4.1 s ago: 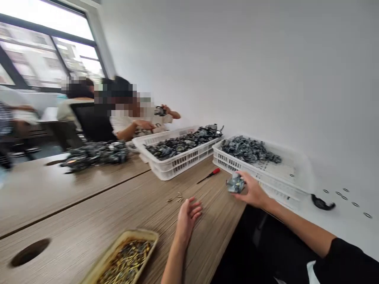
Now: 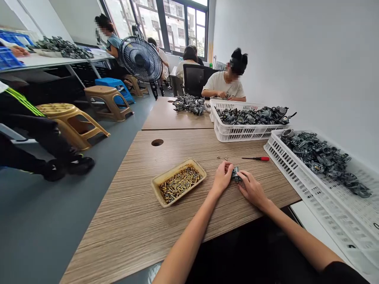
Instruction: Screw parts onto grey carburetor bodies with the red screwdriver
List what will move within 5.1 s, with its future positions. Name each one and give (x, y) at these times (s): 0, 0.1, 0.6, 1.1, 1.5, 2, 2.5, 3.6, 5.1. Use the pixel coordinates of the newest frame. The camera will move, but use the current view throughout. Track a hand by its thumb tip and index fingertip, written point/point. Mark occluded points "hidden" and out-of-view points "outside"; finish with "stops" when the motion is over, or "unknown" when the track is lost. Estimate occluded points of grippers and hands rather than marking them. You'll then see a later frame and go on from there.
red-handled screwdriver: (256, 159) (256, 159) (256, 159) (256, 159) (256, 159) (256, 159) (256, 159) (255, 157) (266, 174)
small brass screw: hidden hidden hidden hidden (234, 152) (241, 167) hidden hidden (244, 174)
left hand: (231, 163)/(232, 166) (233, 165)/(233, 167) (239, 168)/(236, 166) (241, 181)/(240, 166) (245, 182)/(240, 167) (242, 181)/(240, 163) (244, 181)/(242, 166) (244, 182)/(241, 166) (240, 180)/(244, 167)
right hand: (240, 183)/(234, 172) (243, 184)/(237, 173) (248, 158)/(244, 156) (229, 157)/(226, 157) (237, 155)/(233, 156) (244, 168)/(240, 170) (240, 169)/(234, 170) (253, 160)/(250, 153) (275, 177)/(272, 175)

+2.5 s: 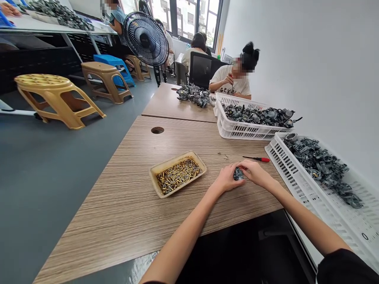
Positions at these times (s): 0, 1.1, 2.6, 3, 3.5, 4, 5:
red-handled screwdriver: (257, 159) (256, 158) (269, 177) (268, 176) (268, 178) (268, 181) (268, 177)
right hand: (241, 168)/(235, 169) (255, 161)/(252, 153) (276, 180)/(274, 178) (276, 180)/(273, 178) (275, 181)/(273, 179) (273, 185)/(271, 183) (274, 177)/(271, 179)

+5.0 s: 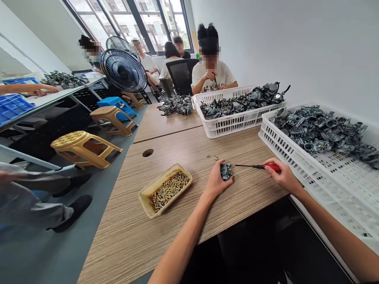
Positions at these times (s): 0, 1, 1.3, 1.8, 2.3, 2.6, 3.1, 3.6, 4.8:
red-handled screwdriver: (259, 166) (257, 170) (256, 171) (256, 173) (257, 174) (255, 175) (255, 174) (253, 175) (267, 174)
right hand: (264, 166)/(264, 167) (262, 168)/(262, 171) (261, 169)/(262, 173) (261, 174)/(264, 173) (262, 174)/(267, 176) (261, 175)/(264, 176) (261, 174)/(264, 176) (257, 175)/(261, 177) (264, 177)/(268, 178)

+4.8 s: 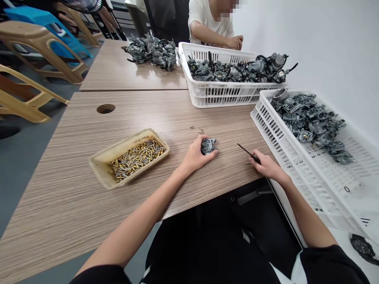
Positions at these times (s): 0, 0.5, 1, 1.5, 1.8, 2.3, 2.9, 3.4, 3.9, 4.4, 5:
red-handled screwdriver: (253, 156) (248, 156) (237, 138) (219, 137) (219, 137) (225, 138) (228, 140) (246, 147) (246, 150) (242, 152) (242, 155)
right hand: (249, 159)/(252, 160) (247, 162)/(251, 164) (229, 148)/(233, 150) (216, 149)/(217, 150) (214, 149)/(217, 149) (213, 146)/(217, 148) (222, 143)/(223, 150) (246, 151)/(241, 148) (249, 154)/(244, 151) (246, 156)/(240, 153) (247, 160)/(241, 154)

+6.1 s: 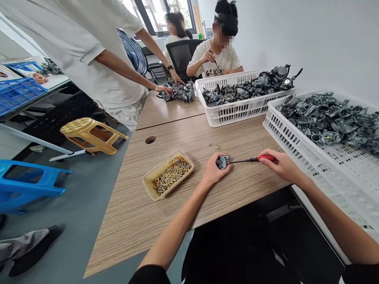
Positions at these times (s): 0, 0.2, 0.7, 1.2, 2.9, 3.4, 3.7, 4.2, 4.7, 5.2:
red-handled screwdriver: (252, 159) (252, 160) (249, 160) (246, 162) (244, 164) (247, 163) stops
left hand: (229, 165)/(226, 156) (228, 165)/(227, 157) (224, 162)/(223, 154) stops
right hand: (260, 159)/(260, 161) (260, 162)/(261, 159) (255, 161)/(257, 160) (253, 164)/(256, 166) (253, 161)/(254, 165) unknown

